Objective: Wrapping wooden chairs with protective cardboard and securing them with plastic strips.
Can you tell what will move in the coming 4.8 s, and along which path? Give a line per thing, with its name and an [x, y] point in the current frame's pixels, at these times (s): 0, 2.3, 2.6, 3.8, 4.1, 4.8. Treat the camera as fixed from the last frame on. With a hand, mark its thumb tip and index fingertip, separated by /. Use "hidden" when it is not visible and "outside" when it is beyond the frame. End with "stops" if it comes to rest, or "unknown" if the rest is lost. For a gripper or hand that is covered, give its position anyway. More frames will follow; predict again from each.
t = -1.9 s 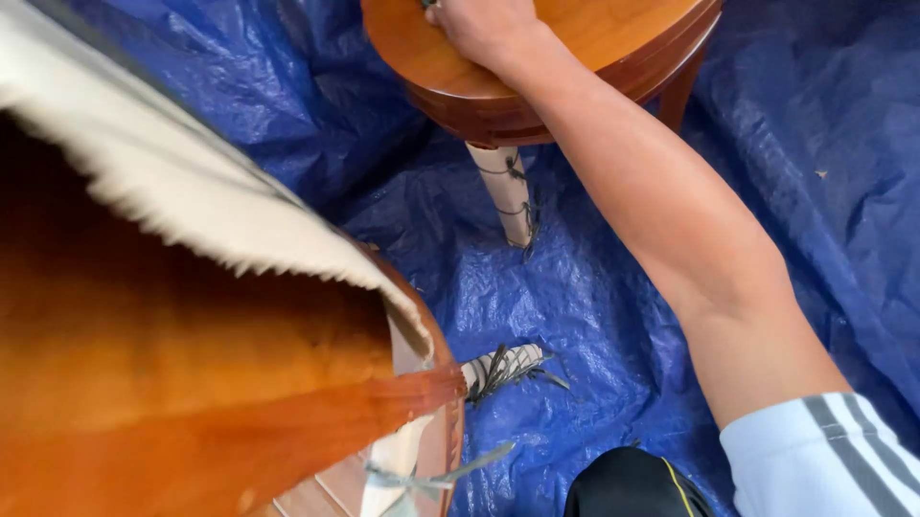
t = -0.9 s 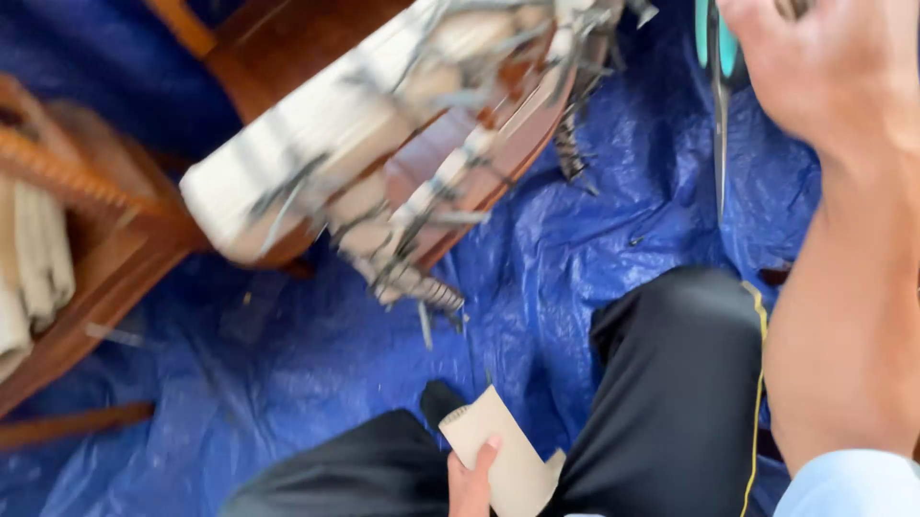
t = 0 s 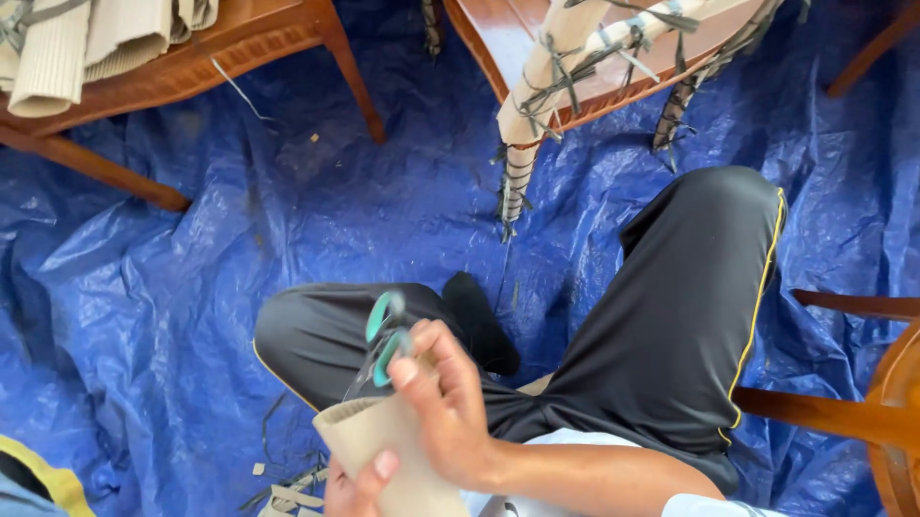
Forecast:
teal-handled scissors: [375, 355] [520, 273] [528, 269] [531, 240] stops
curled corrugated cardboard piece: [388, 452] hidden [208, 280] [419, 178] [443, 191] outside
right hand: [399, 365]/[408, 373] [546, 291]/[546, 299] [556, 290]/[553, 294] [546, 295]/[562, 285] [500, 222]/[484, 223] [540, 66]/[550, 63]

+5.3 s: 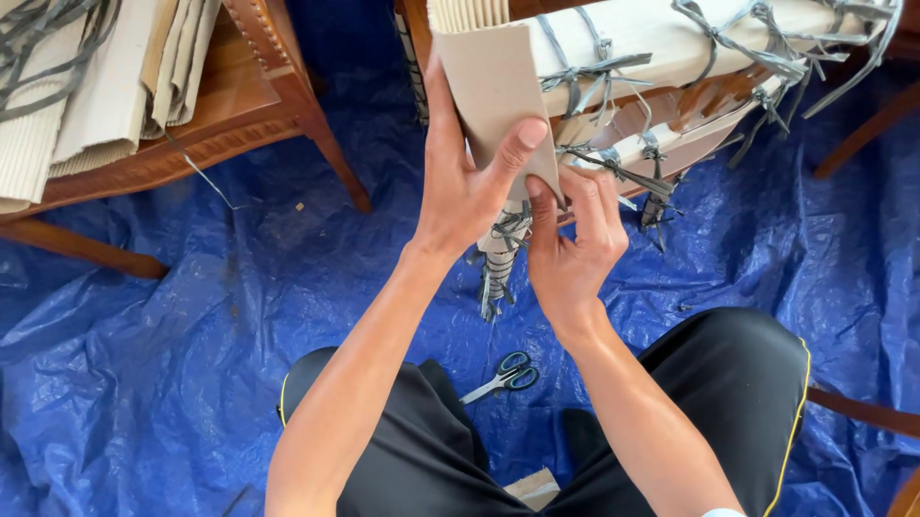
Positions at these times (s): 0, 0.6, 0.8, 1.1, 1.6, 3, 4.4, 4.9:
curled corrugated cardboard piece: [493, 98] [462, 94] [452, 90] [451, 91] [460, 123] [448, 130] [400, 252] [382, 333]
left hand: [536, 136]/[466, 49] [501, 121]/[479, 87] [495, 113]/[477, 83] [488, 112]/[471, 78] [459, 150]/[425, 64] [460, 150]/[395, 65] [408, 245]/[373, 213] [388, 321]/[352, 310]
right hand: [534, 177]/[547, 167] [525, 177]/[543, 173] [527, 171]/[544, 169] [534, 171]/[540, 171] [498, 203]/[486, 206] [455, 228]/[455, 228] [517, 373]/[507, 358] [522, 371]/[513, 354]

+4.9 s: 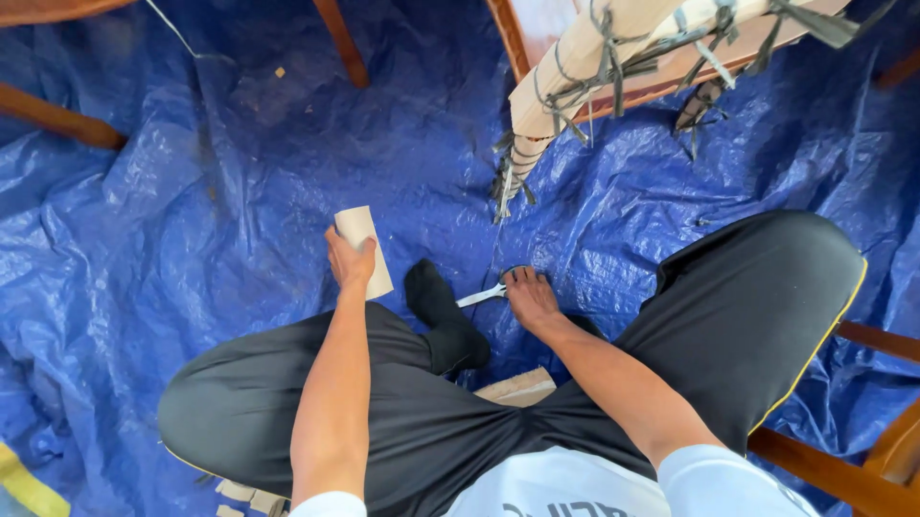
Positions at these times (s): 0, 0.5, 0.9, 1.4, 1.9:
curled corrugated cardboard piece: [365, 250] [301, 307] stops
thin gray plastic strip: [172, 29] [172, 29] [172, 29] [172, 29] [209, 68]
left hand: [372, 238]/[330, 225] [485, 237]/[490, 222] [582, 464]/[588, 427] [243, 85]/[190, 54] [247, 100]/[272, 108]
right hand: [518, 295]/[509, 278] [495, 305]/[490, 284] [483, 307]/[474, 283] [577, 186]/[577, 186] [486, 214]/[478, 204]

